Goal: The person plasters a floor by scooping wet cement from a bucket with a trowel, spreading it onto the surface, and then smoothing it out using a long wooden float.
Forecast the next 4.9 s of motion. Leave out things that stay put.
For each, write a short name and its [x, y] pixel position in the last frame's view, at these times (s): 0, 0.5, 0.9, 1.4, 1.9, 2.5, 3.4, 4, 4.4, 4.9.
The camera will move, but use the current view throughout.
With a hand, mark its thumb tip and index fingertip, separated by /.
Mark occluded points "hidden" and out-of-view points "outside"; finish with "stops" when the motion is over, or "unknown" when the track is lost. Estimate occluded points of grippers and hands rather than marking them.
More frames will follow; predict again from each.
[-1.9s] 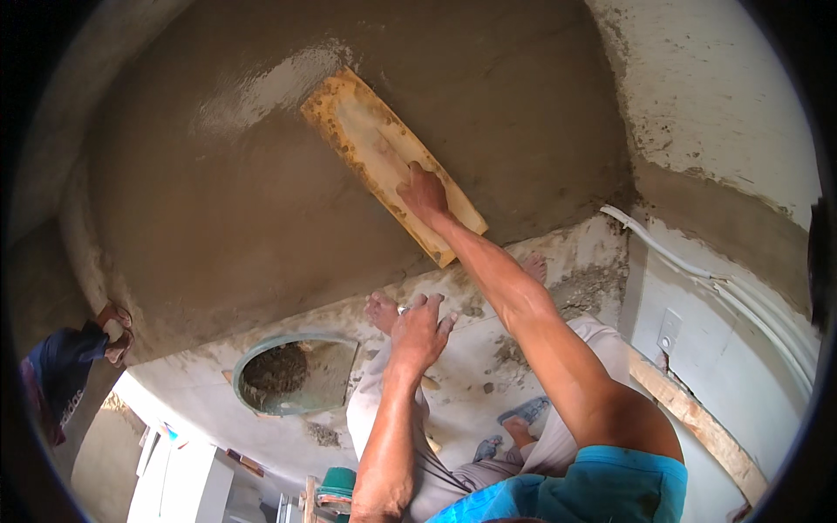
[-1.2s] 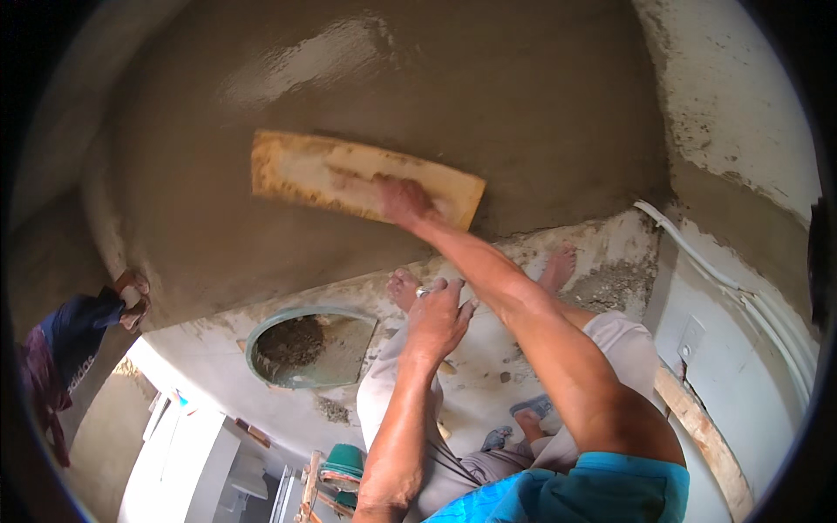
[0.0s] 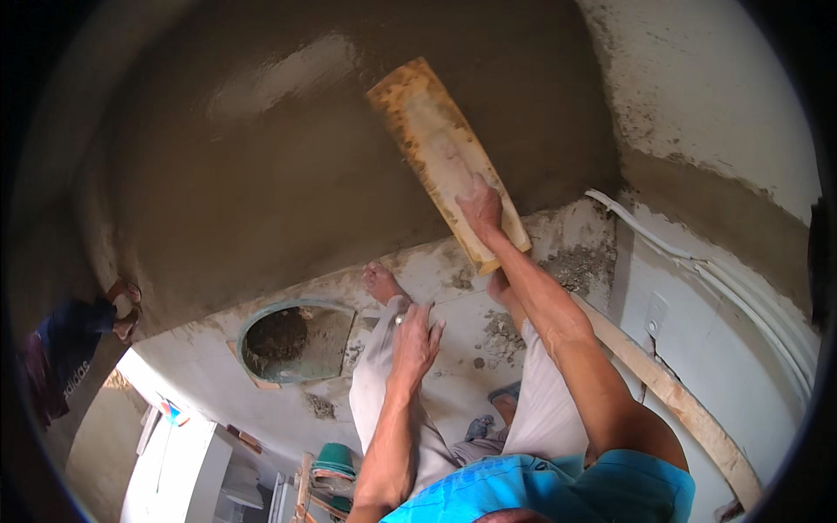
long wooden float: [449, 161] [522, 138] [583, 161] [595, 106] [612, 117] [603, 102] [603, 94] [588, 83] [576, 82] [539, 77]
left hand: [441, 320]/[432, 303] [491, 376]/[481, 357] [491, 345]/[481, 324] [473, 295]/[464, 276] [499, 243]/[501, 216] [481, 209]/[489, 182] [488, 203]/[494, 179] [487, 203]/[495, 176] [484, 204]/[490, 177] [478, 205]/[486, 178]
right hand: [460, 194]/[472, 179] [545, 179]/[553, 166] [600, 192]/[607, 185] [601, 107]/[609, 101] [616, 102]/[621, 99] [611, 105]/[615, 103] [610, 99]/[610, 100] [599, 87]/[603, 87] [583, 83]/[592, 80] [550, 82]/[560, 77]

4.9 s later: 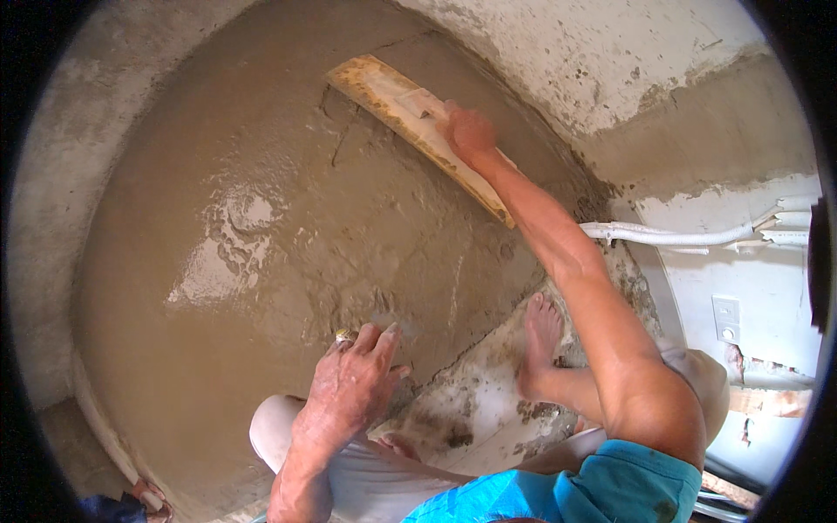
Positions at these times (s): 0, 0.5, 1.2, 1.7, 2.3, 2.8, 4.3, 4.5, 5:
long wooden float: [426, 128] [383, 180] [310, 290] [352, 142] [480, 76] [485, 66] [319, 156] [293, 201] [274, 291]
left hand: [401, 373]/[394, 330] [399, 381]/[395, 339] [380, 385]/[383, 343] [379, 372]/[376, 338] [380, 371]/[375, 330] [405, 377]/[398, 325] [379, 405]/[369, 357] [376, 412]/[365, 365] [366, 412]/[354, 369]
right hand: [442, 125]/[451, 110] [390, 179]/[401, 166] [328, 289]/[333, 272] [393, 161]/[387, 125] [505, 92]/[511, 76] [504, 76]/[507, 67] [336, 149]/[333, 127] [310, 201]/[303, 174] [309, 281]/[286, 255]

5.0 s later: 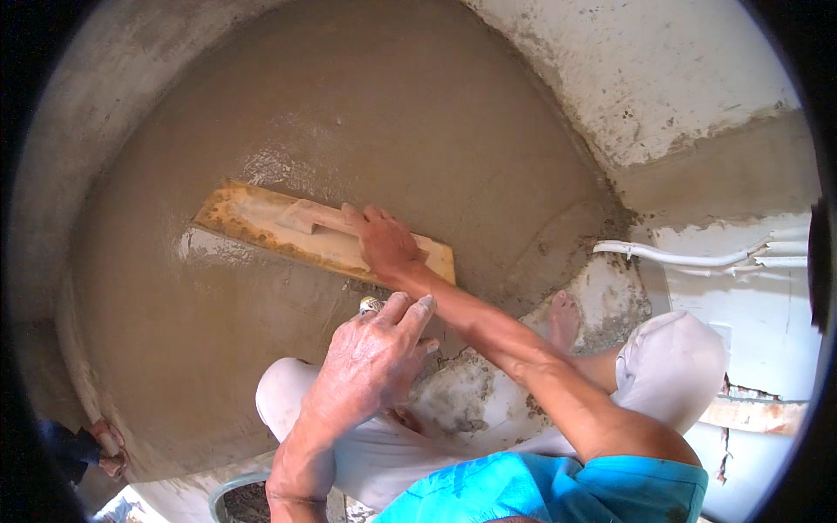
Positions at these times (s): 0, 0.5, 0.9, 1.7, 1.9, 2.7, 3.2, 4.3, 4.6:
long wooden float: [327, 238] [378, 222] [487, 145] [566, 149] [548, 151] [570, 149] [565, 148] [543, 145] [524, 149]
left hand: [428, 351]/[429, 303] [441, 343]/[447, 302] [449, 332]/[459, 291] [462, 327]/[472, 286] [450, 321]/[459, 283] [452, 310]/[458, 275] [450, 311]/[453, 275] stops
right hand: [365, 236]/[349, 206] [431, 220]/[421, 201] [533, 162]/[529, 144] [591, 164]/[594, 151] [569, 158]/[570, 145] [599, 169]/[596, 152] [590, 169]/[587, 157] [569, 159]/[566, 145] [550, 157]/[548, 146]

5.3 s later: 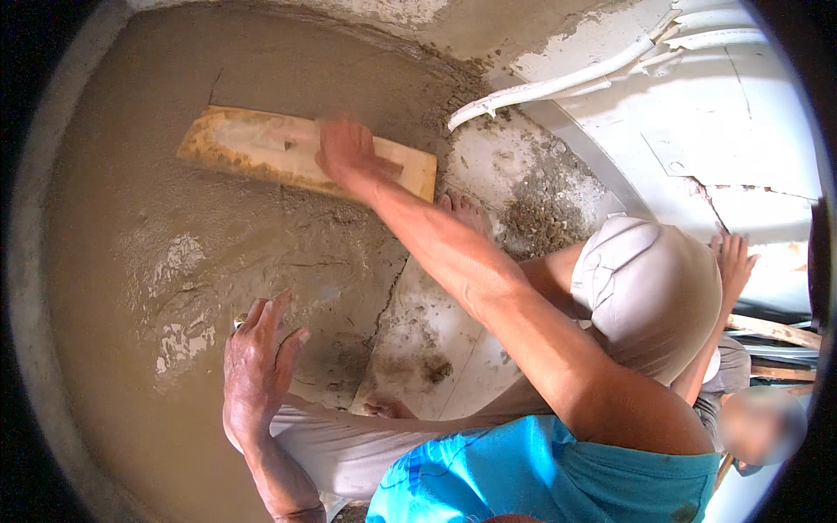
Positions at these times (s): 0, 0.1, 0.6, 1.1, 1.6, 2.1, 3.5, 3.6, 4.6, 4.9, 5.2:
long wooden float: [307, 153] [303, 170] [276, 269] [295, 193] [209, 156] [241, 61] outside outside [254, 19] [232, 45] [203, 96]
left hand: [298, 336]/[284, 299] [294, 336]/[281, 300] [266, 322]/[251, 287] [244, 336]/[221, 308] [223, 347]/[195, 326] [260, 345]/[233, 319] [289, 426]/[245, 375] [291, 421]/[247, 370] [298, 409]/[252, 363] [292, 415]/[247, 366] [290, 428]/[245, 378]
right hand: [327, 147]/[325, 138] [322, 167]/[321, 156] [304, 268]/[298, 245] [328, 192]/[326, 171] [236, 165]/[239, 146] [253, 48]/[252, 61] outside outside [263, 12]/[265, 4] [247, 32]/[248, 27] [220, 81]/[217, 72]

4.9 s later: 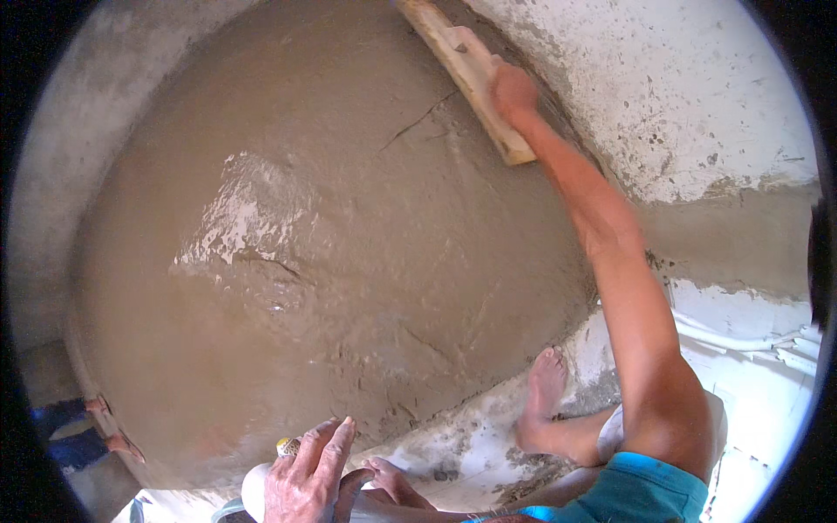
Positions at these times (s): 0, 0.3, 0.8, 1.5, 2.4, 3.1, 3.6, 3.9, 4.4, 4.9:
long wooden float: [473, 72] [422, 100] [320, 196] [356, 174] [395, 156] [582, 135] [691, 123] [676, 102] [566, 28] [529, 30]
left hand: [355, 478]/[346, 423] [341, 482]/[336, 430] [341, 489]/[324, 449] [337, 466]/[323, 428] [368, 472]/[361, 441] outside outside outside outside outside
right hand: [495, 73]/[496, 67] [448, 102]/[449, 89] [340, 202]/[346, 183] [392, 192]/[392, 159] [414, 161]/[426, 151] [617, 128]/[599, 95] [734, 151]/[716, 133] [714, 134]/[699, 120] [600, 37]/[594, 39] [546, 24]/[543, 19]

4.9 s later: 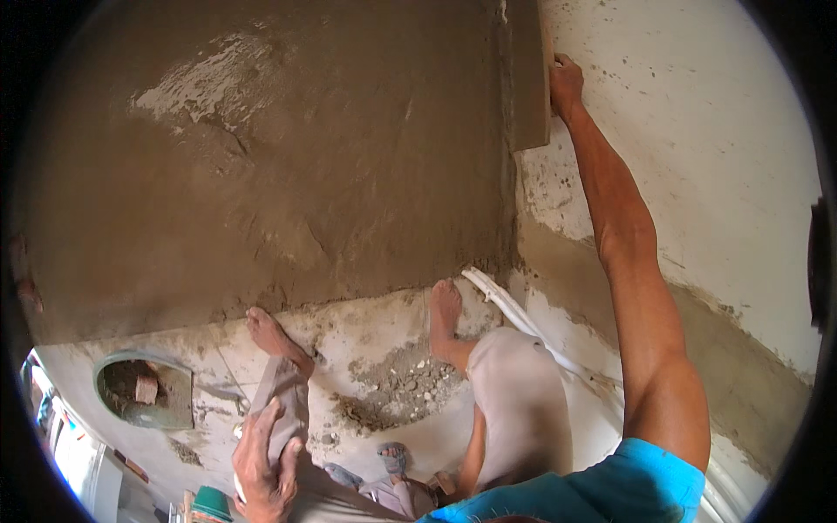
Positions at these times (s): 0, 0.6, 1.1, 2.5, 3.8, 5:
long wooden float: [531, 55] [522, 39] [515, 48] [484, 38] [253, 111] [453, 154]
left hand: [292, 440]/[271, 408] [255, 426]/[238, 395] [239, 410]/[225, 375] [220, 384]/[212, 349] [246, 383]/[238, 357] [329, 392]/[320, 354]
right hand: [547, 60]/[550, 54] [532, 42]/[537, 38] [526, 47]/[530, 42] [488, 42]/[502, 31] [291, 141]/[299, 119] [455, 178]/[472, 172]

